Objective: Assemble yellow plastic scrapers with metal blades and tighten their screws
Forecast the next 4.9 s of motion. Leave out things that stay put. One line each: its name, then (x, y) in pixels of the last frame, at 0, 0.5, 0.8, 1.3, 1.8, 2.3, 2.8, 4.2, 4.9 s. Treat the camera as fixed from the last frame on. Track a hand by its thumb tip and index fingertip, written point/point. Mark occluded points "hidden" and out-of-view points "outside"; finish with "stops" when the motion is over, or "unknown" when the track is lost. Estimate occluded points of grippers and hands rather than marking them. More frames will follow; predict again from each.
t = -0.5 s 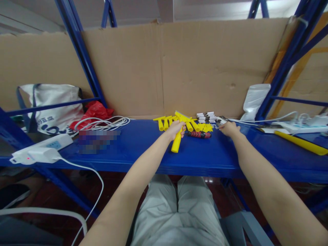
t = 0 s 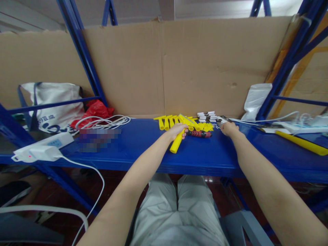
red and black screwdriver: (198, 134) (198, 134) (198, 134) (198, 134) (198, 134) (198, 134) (198, 134) (198, 134) (210, 117)
right hand: (222, 128)/(220, 129) (215, 128)/(215, 128) (211, 127)/(211, 127) (194, 125)/(196, 124) (193, 124)/(197, 126) (193, 122)/(196, 124) (192, 120)/(197, 120) (206, 138)/(211, 138) (217, 103)/(218, 108)

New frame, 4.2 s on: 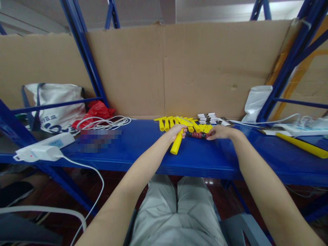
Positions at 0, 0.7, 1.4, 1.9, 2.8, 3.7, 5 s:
red and black screwdriver: (198, 135) (209, 119) (213, 115) (213, 115) (212, 116) (213, 116) (211, 113)
right hand: (206, 140)/(212, 139) (217, 105)/(218, 110) (227, 102)/(225, 106) (226, 102)/(223, 106) (221, 103)/(228, 110) (223, 103)/(227, 111) (222, 102)/(224, 109)

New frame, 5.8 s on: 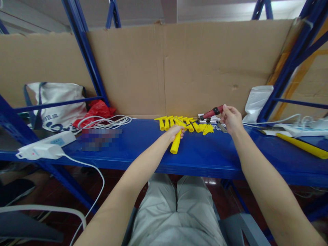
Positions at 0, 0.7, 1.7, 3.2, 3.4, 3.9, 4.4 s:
red and black screwdriver: (211, 113) (212, 114) (211, 115) (212, 119) (212, 120) (212, 120) (204, 126)
right hand: (221, 103)/(225, 109) (223, 101)/(226, 110) (220, 103)/(226, 111) (221, 107)/(226, 113) (220, 108)/(225, 114) (221, 109)/(225, 114) (212, 117)/(214, 122)

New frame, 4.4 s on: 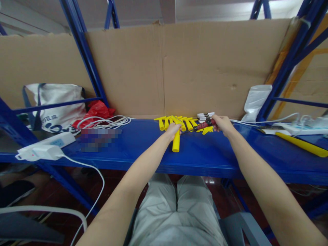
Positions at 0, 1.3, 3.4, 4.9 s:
yellow plastic scraper: (177, 136) (179, 134) (180, 136) (185, 136)
red and black screwdriver: (203, 125) (195, 134) stops
left hand: (182, 126)/(181, 125) (183, 129)/(187, 121) (186, 131)/(192, 124) (190, 132)/(196, 125)

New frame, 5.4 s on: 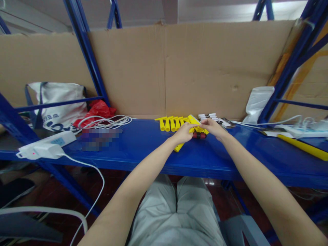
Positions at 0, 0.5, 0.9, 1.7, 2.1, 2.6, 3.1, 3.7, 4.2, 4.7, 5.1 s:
left hand: (191, 132)/(198, 125) (189, 131)/(197, 124) (186, 131)/(197, 122) (187, 132)/(189, 117) (188, 134)/(190, 117) (188, 133)/(191, 117) (190, 134)/(190, 117) (196, 136)/(193, 121) (198, 138)/(196, 121) (197, 138)/(197, 120) (196, 136)/(196, 119)
right hand: (199, 125)/(201, 124) (196, 124)/(201, 127) (197, 122)/(201, 126) (221, 129)/(218, 128) (220, 132)/(216, 130) (220, 132)/(217, 132) (220, 132)/(218, 132) (206, 123)/(207, 121) (200, 123)/(203, 122) (197, 123)/(202, 122) (198, 121)/(202, 120)

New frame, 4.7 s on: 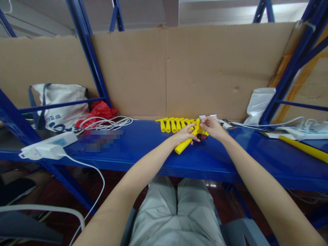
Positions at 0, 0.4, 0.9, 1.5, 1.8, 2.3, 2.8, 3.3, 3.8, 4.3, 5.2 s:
yellow plastic scraper: (188, 139) (188, 138) (188, 139) (188, 138) (187, 137) (183, 135) (182, 133) (183, 138) stops
red and black screwdriver: (199, 137) (199, 137) (199, 137) (199, 137) (199, 137) (196, 136) (200, 127) (219, 118) (217, 116) (216, 116) (214, 114)
left hand: (198, 139)/(197, 121) (197, 137)/(197, 121) (196, 137)/(199, 120) (197, 135)/(198, 119) (194, 132)/(192, 118) (191, 131)/(185, 120) (187, 128)/(181, 117) (190, 134)/(188, 123) stops
right hand: (198, 124)/(203, 123) (199, 122)/(202, 121) (198, 122)/(200, 123) (198, 120)/(200, 123) (201, 123)/(204, 124) (200, 140)/(203, 139) (204, 121)/(208, 125) (232, 107)/(233, 112) (232, 103)/(233, 111) (230, 104)/(231, 111) (228, 102)/(225, 109)

